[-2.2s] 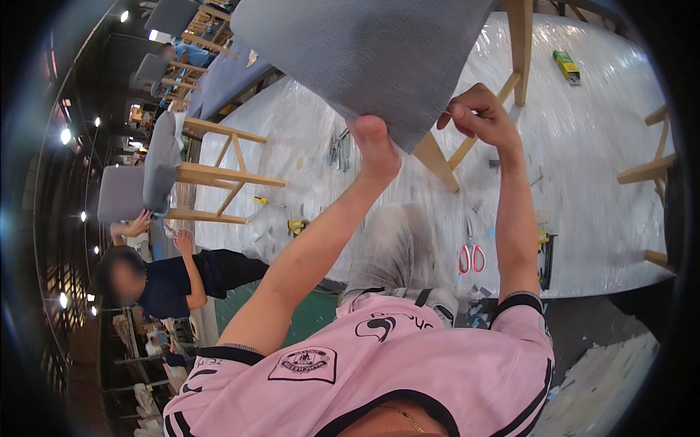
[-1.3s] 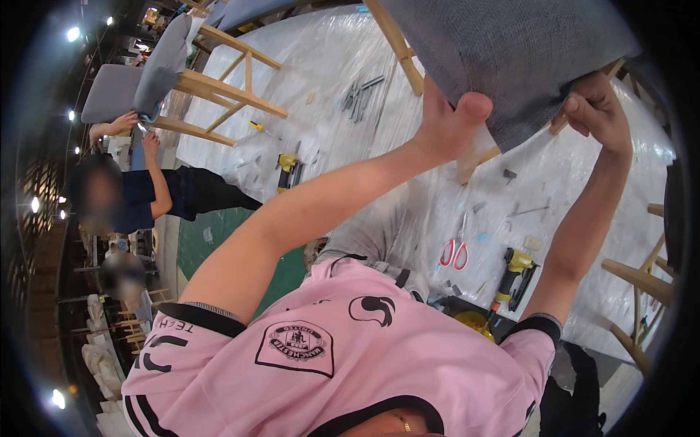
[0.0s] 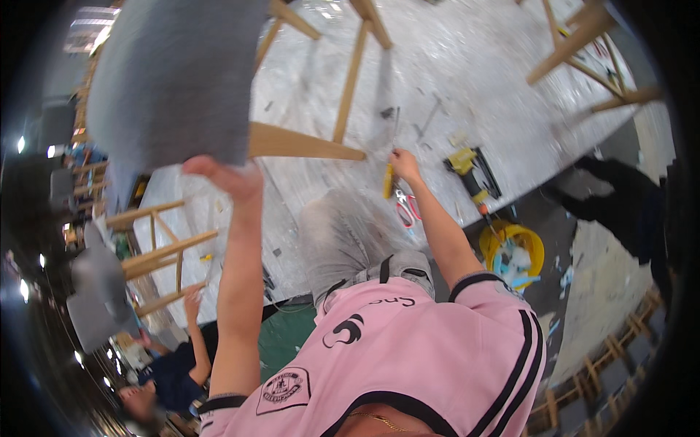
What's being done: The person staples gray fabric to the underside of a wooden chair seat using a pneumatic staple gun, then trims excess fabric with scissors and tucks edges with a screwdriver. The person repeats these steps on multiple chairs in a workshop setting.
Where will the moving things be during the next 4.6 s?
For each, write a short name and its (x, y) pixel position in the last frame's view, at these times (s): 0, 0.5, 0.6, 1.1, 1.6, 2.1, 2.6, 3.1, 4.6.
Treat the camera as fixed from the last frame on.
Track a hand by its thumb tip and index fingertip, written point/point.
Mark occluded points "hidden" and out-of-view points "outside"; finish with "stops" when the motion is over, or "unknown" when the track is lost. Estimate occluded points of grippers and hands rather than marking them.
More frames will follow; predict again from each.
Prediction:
gray fabric chair seat cover: (186, 82) (202, 99) (222, 88) (203, 79) (179, 53) (179, 54) (180, 60) (188, 66) (151, 108)
yellow-handled screwdriver: (390, 169) (367, 173) stops
small beige card piece: hidden hidden hidden (432, 112) (295, 51) (272, 54) (397, 78) hidden (468, 141)
left hand: (189, 164)/(198, 115) (211, 167)/(210, 132) (220, 158)/(216, 127) (226, 142)/(222, 89) (249, 114)/(236, 83) (248, 114)/(239, 81) (246, 114)/(235, 83) (234, 124)/(229, 92) (241, 94)/(206, 36)
right hand: (391, 154)/(392, 150) (455, 147)/(459, 137) (453, 145)/(455, 133) (419, 130)/(421, 117) (229, 138)/(224, 113) (212, 136)/(218, 115) (365, 105)/(372, 110) (283, 94)/(286, 117) (231, 133)/(252, 156)

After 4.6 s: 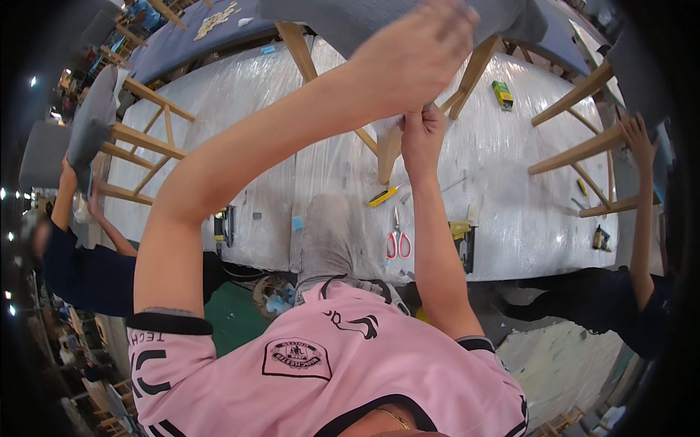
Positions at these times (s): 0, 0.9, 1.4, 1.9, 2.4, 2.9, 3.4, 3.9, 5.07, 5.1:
gray fabric chair seat cover: (372, 20) (435, 33) (425, 37) (430, 33) (424, 44) (425, 42) (425, 42) (433, 36) (435, 46) (434, 45)
yellow-handled screwdriver: (392, 191) (392, 191) (392, 191) (397, 191) (467, 128) (469, 122) (469, 107) (472, 91) (472, 106) (471, 106)
left hand: (435, 79)/(463, 37) (421, 72)/(412, 5) (408, 72)/(411, 29) (409, 69)/(404, 23) (416, 72)/(407, 23) (414, 73)/(404, 24) (416, 75)/(404, 25) (418, 77)/(408, 28) (414, 78)/(402, 26) (414, 78)/(402, 26)
right hand: (414, 92)/(395, 115) (413, 88)/(397, 115) (396, 188)/(403, 187) (388, 186)/(395, 189) (432, 136)/(421, 146) (427, 123)/(421, 135) (430, 104)/(423, 123) (436, 91)/(429, 104) (429, 111)/(432, 115) (428, 112)/(431, 115)

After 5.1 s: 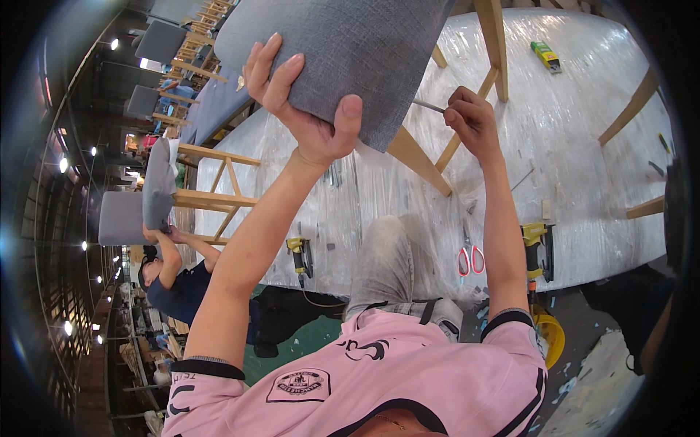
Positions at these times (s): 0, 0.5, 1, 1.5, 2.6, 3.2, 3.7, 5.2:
gray fabric chair seat cover: (355, 55) (348, 45) (361, 42) (357, 43) (358, 47) (355, 51) (360, 59) (371, 80)
yellow-handled screwdriver: (437, 108) (425, 96) hidden hidden hidden hidden (486, 162) (490, 215)
left hand: (358, 104)/(296, 63) (362, 97)/(301, 60) (365, 95)/(307, 56) (367, 93)/(308, 58) (369, 96)/(307, 56) (361, 92)/(305, 58) (363, 90)/(301, 53) (361, 25)/outside
right hand: (439, 114)/(449, 115) (422, 104)/(432, 100) (432, 84)/(450, 72) (426, 81)/(444, 69) (427, 90)/(440, 81) (424, 82)/(436, 71) (483, 174)/(486, 187) (390, 121)/(406, 162)

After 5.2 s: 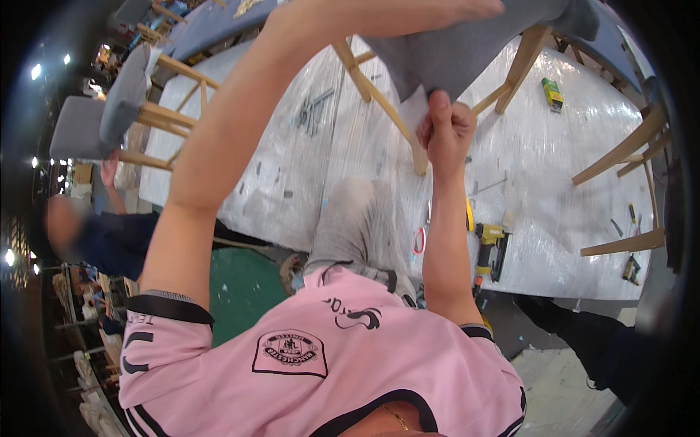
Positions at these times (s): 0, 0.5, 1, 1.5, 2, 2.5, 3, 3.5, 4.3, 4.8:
gray fabric chair seat cover: (448, 52) (453, 6) outside outside outside (418, 12) outside outside outside outside
yellow pneumatic staple gun: (491, 248) (491, 248) (491, 248) (488, 242) (507, 238) (462, 169) (464, 158) (333, 157) (469, 222) (486, 243)
left hand: (487, 11)/outside (441, 34)/outside (447, 78)/(344, 28) (420, 82)/(339, 27) (431, 77)/(334, 29) (432, 75)/(346, 24) (432, 78)/(345, 28) (439, 90)/(358, 25) (438, 113)/(331, 32) (445, 93)/(323, 31)
right hand: (439, 94)/(428, 135) (438, 95)/(427, 133) (449, 103)/(437, 126) (475, 246)/(495, 239) (505, 231)/(512, 229) (477, 145)/(481, 126) (482, 139)/(487, 118) (349, 160)/(390, 119) (448, 220)/(471, 210) (478, 236)/(497, 223)

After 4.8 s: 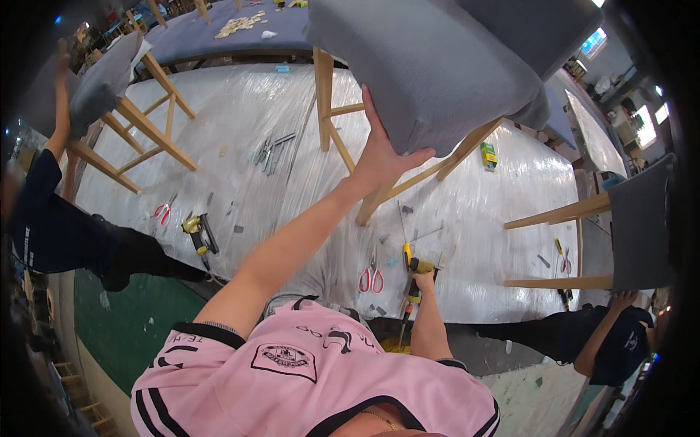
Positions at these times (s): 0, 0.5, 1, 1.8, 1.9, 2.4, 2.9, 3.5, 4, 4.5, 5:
gray fabric chair seat cover: (427, 71) (469, 68) (389, 101) (440, 109) (440, 109) (453, 97) (417, 122) (435, 122) (438, 115) (433, 123) (433, 123)
red-handled scissors: (372, 273) (372, 273) (372, 273) (371, 268) (372, 268) (376, 278) (376, 278) (376, 278) (366, 271) (367, 267) (396, 191)
blue foam and white batting scrap: hidden hidden hidden hidden hidden hidden hidden (404, 159) (401, 141) (368, 131) (363, 127)
left hand: (434, 157)/(357, 87) (430, 155)/(365, 91) (421, 158)/(356, 91) (378, 172)/(373, 157) (390, 183)/(378, 155) (417, 151)/(381, 77) (373, 139)/(371, 154) (386, 97)/(376, 114) (417, 150)/(375, 75) (360, 184)/(331, 144) (374, 136)/(363, 145)
right hand: (411, 274)/(427, 263) (362, 101)/(344, 47) (381, 76)/(368, 39) (356, 279)/(363, 273) (356, 283)/(366, 275) (365, 291)/(380, 278) (396, 212)/(390, 209) (442, 121)/(427, 133) (362, 280)/(371, 273) (362, 277)/(372, 265) (374, 198)/(380, 158)

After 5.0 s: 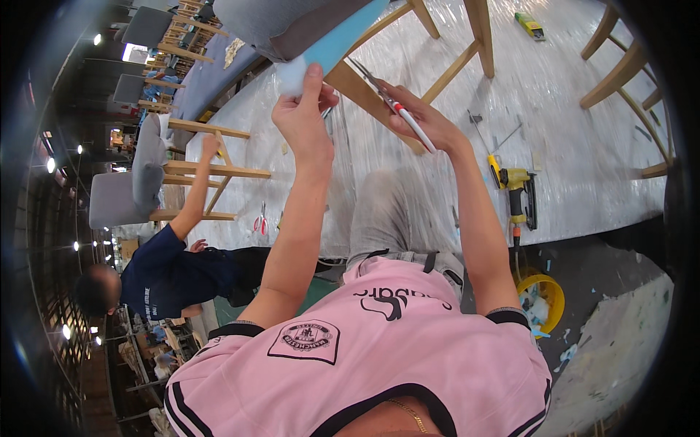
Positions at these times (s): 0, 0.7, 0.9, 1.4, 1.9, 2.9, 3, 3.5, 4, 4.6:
red-handled scissors: (392, 104) (380, 89) (392, 85) (368, 39) (338, 35) (368, 19) (371, 19) (359, 26) (416, 51) (529, 240)
blue foam and white batting scrap: (304, 68) (307, 67) (305, 66) (312, 64) (314, 68) (317, 73) (317, 73) (320, 70) (308, 86) (436, 63)
left hand: (312, 69)/(321, 82) (320, 66)/(328, 80) (303, 69)/(322, 79) (311, 61)/(329, 60) (335, 68)/(339, 71) (308, 74)/(332, 77) (310, 74)/(333, 76) (313, 72)/(335, 72) (300, 85)/(314, 81) (479, 66)/(468, 90)
right hand: (380, 123)/(382, 78) (363, 107)/(363, 70) (381, 106)/(375, 78) (411, 56)/(396, 27) (402, 46)/(387, 16) (399, 46)/(394, 25) (403, 45)/(397, 22) (389, 55)/(383, 30) (422, 79)/(422, 52) (522, 234)/(525, 224)

